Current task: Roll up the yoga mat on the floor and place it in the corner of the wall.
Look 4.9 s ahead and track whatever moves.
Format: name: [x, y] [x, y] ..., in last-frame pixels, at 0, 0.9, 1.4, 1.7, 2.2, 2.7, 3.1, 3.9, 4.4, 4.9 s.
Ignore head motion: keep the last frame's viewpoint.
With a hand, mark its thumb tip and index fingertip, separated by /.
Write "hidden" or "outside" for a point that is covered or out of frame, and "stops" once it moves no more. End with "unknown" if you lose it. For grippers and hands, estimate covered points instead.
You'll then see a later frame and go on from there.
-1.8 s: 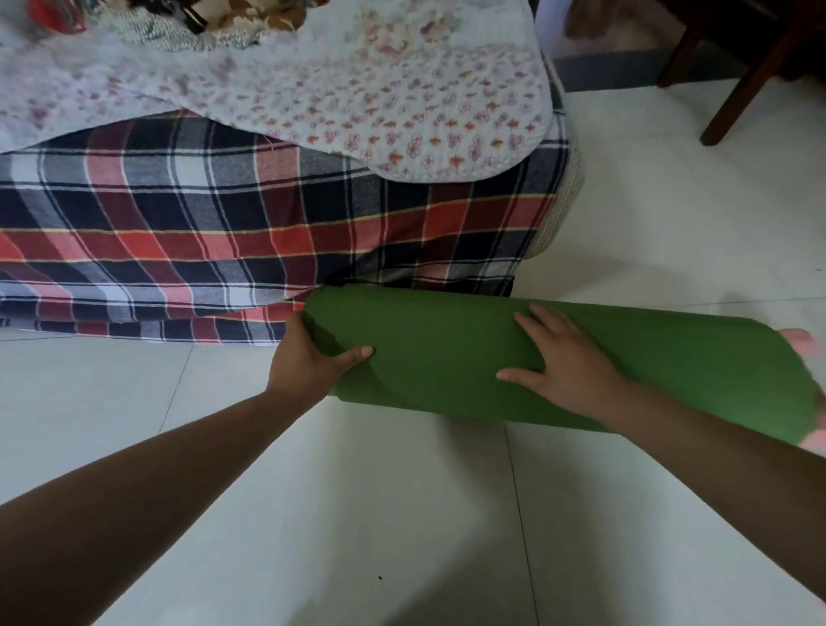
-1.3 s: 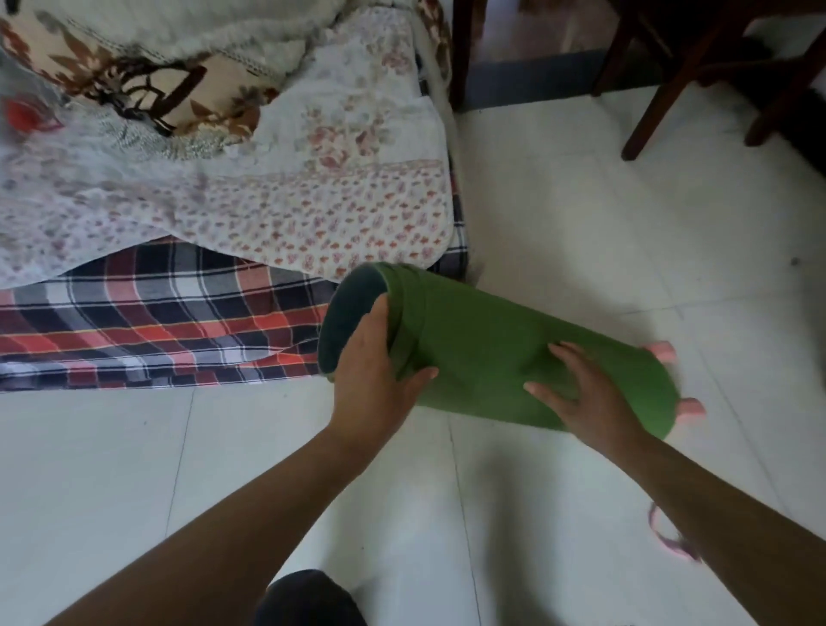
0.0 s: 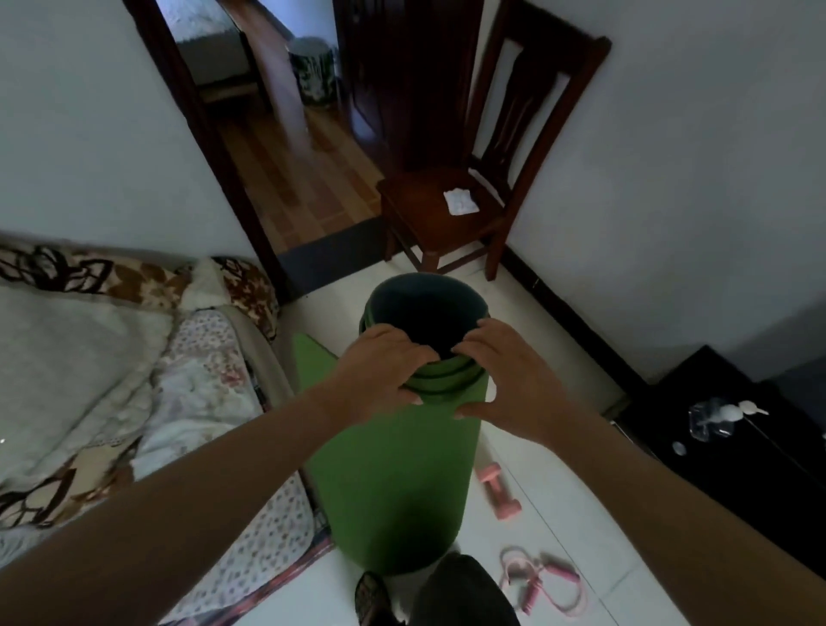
green yoga mat: [403, 432] [489, 285] [519, 288] [526, 300] [515, 293] [518, 309] [541, 306] [566, 282] [532, 282] [542, 285]
left hand: [426, 394]/[439, 350] [512, 196]/[528, 170] [537, 200]/[552, 190] [549, 222]/[562, 215] [536, 215]/[563, 205] [541, 229]/[557, 225] [551, 219]/[565, 215] [575, 180]/[577, 189] [531, 204]/[549, 200] [555, 203]/[564, 200]
right hand: [455, 417]/[456, 352] [549, 203]/[562, 179] [572, 194]/[579, 198] [576, 232]/[586, 224] [572, 230]/[585, 217] [573, 244]/[582, 237] [581, 241]/[590, 235] [579, 213]/[589, 210] [561, 213]/[566, 211] [567, 222]/[577, 218]

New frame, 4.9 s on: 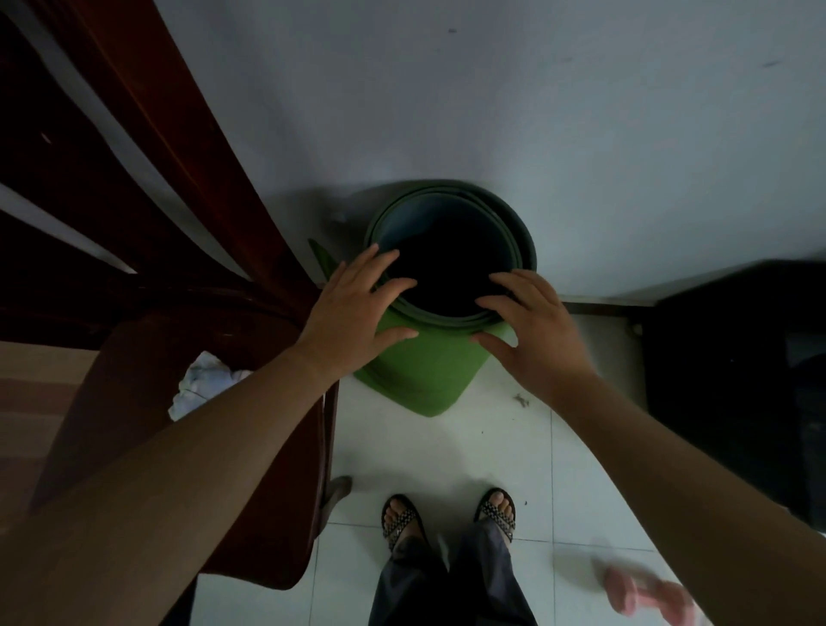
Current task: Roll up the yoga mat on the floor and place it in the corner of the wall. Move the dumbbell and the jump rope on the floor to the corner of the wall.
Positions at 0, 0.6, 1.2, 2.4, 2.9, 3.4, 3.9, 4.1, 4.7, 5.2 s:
green yoga mat: [436, 299] [397, 284] stops
pink dumbbell: [648, 596] [648, 596] [648, 596] [648, 596] [648, 596] [648, 596] [648, 596] [648, 596] [649, 602] [677, 602]
left hand: [416, 328]/[411, 278] [479, 397]/[472, 347] outside unknown
right hand: [476, 338]/[482, 303] [532, 389]/[547, 348] outside unknown

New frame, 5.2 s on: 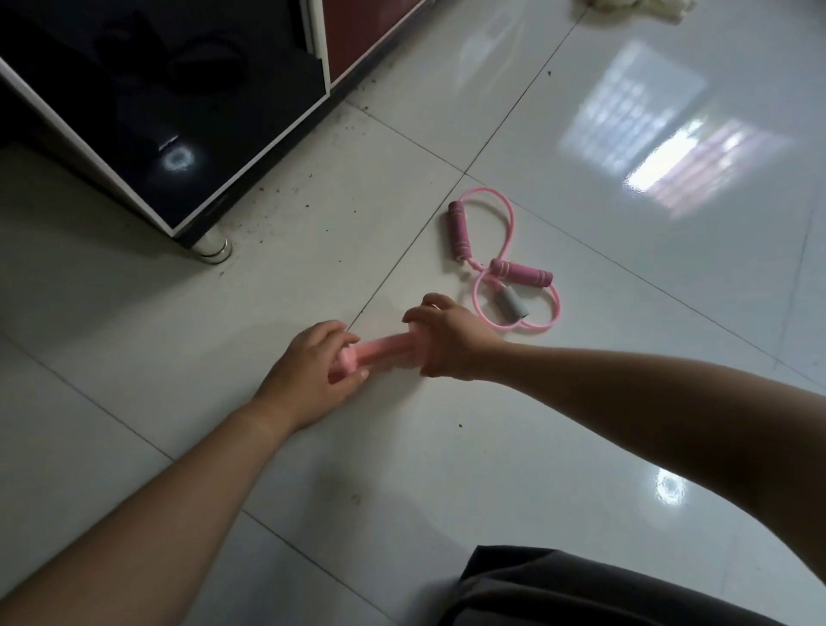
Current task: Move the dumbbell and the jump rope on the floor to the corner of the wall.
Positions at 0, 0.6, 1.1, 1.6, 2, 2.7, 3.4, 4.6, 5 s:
pink dumbbell: [383, 351] [391, 345] [257, 348] [90, 375] [24, 380] outside outside stops
pink jump rope: [501, 262] [501, 262] hidden hidden hidden hidden hidden [498, 259] [455, 310]
left hand: [365, 373]/[358, 338] [347, 379]/[353, 314] [158, 405]/[170, 332] outside outside outside outside [389, 344]/[386, 300] [381, 333]/[382, 298]
right hand: [425, 374]/[404, 319] [435, 363]/[416, 304] [274, 380]/[243, 316] [47, 372]/[17, 342] outside outside [136, 332]/[131, 286] [472, 295]/[479, 269] [435, 333]/[435, 304]

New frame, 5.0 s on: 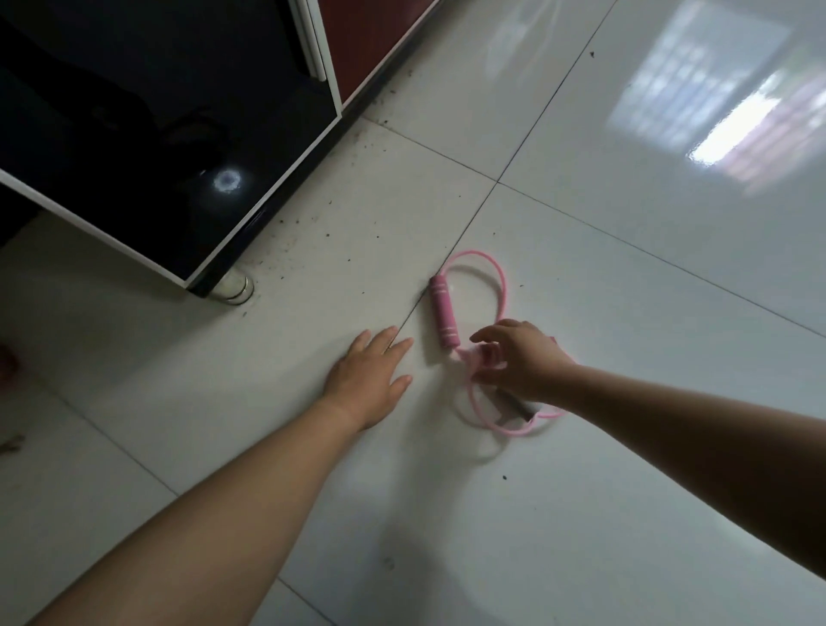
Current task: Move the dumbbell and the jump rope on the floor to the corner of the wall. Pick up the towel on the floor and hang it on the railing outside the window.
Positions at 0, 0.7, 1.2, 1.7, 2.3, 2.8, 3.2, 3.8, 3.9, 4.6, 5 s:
pink jump rope: [490, 348] [464, 385] [262, 408] outside outside outside outside outside outside hidden hidden
left hand: [410, 372]/[410, 331] [408, 362]/[414, 355] [215, 403]/[222, 383] outside outside [23, 437]/[75, 384] [92, 379]/[143, 331] unknown
right hand: [469, 373]/[468, 337] [491, 371]/[494, 364] [367, 362]/[366, 341] [5, 407]/[29, 386] outside [141, 423]/[166, 375] [191, 357]/[216, 307] unknown

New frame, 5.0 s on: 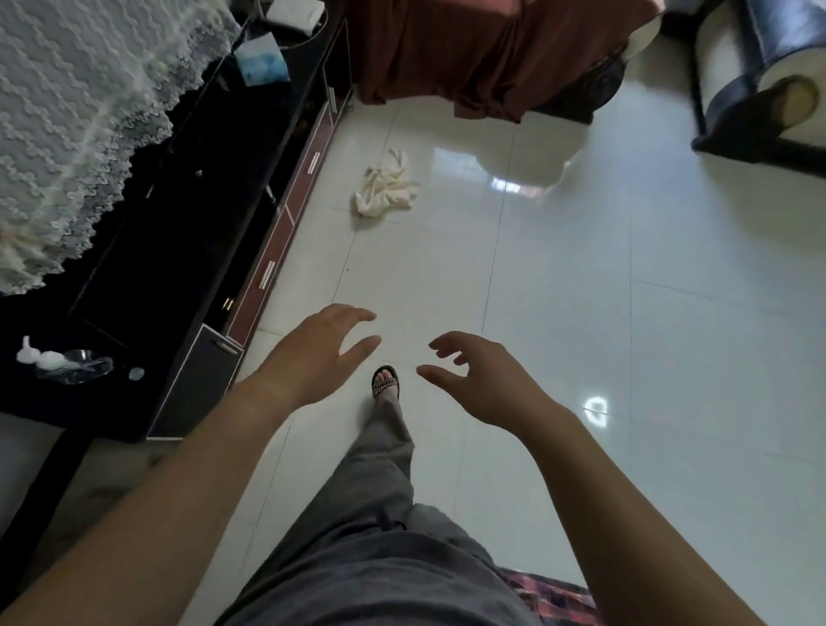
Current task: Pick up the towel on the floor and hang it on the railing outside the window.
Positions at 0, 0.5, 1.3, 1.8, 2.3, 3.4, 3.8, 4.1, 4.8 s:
cream towel: [385, 187] [385, 187] [385, 187] [385, 187] [385, 187] [388, 174] [431, 77] outside outside
left hand: [376, 334]/[377, 311] [399, 113]/[396, 109] [514, 3]/[506, 7] [438, 4]/[428, 13] [390, 88]/[383, 91] [394, 159]/[386, 166] [419, 47]/[413, 52] outside outside
right hand: [419, 363]/[430, 341] [453, 141]/[466, 139] [544, 11]/[542, 16] outside [419, 90]/[415, 88] [396, 159]/[395, 159] [442, 51]/[442, 49] outside outside

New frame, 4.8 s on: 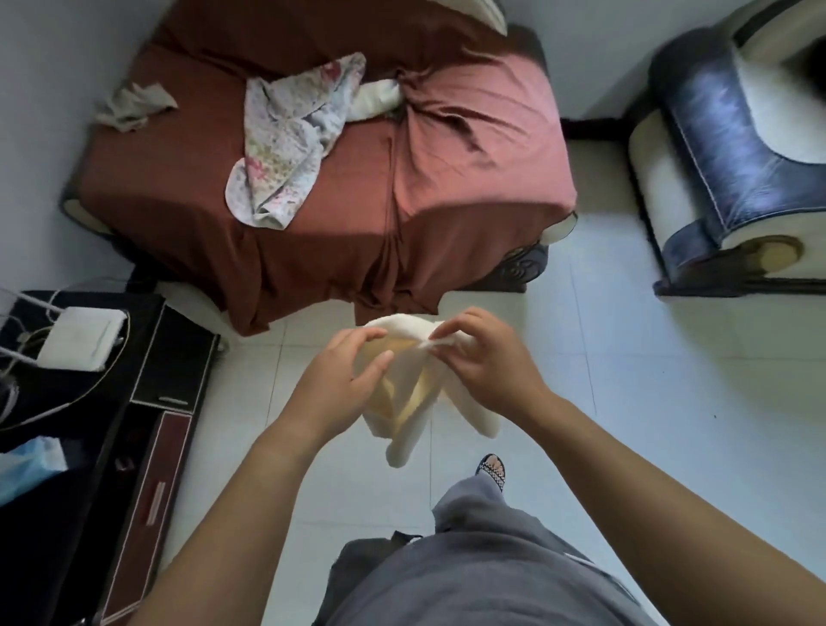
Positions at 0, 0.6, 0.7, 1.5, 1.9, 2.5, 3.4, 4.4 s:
cream towel: [413, 381] [634, 208] [637, 183] [719, 22] outside outside outside outside
left hand: [389, 349]/[391, 328] [617, 180]/[615, 166] [618, 149]/[616, 137] outside outside outside outside outside
right hand: [431, 348]/[432, 341] [654, 169]/[659, 165] [659, 142]/[664, 137] outside outside outside outside outside

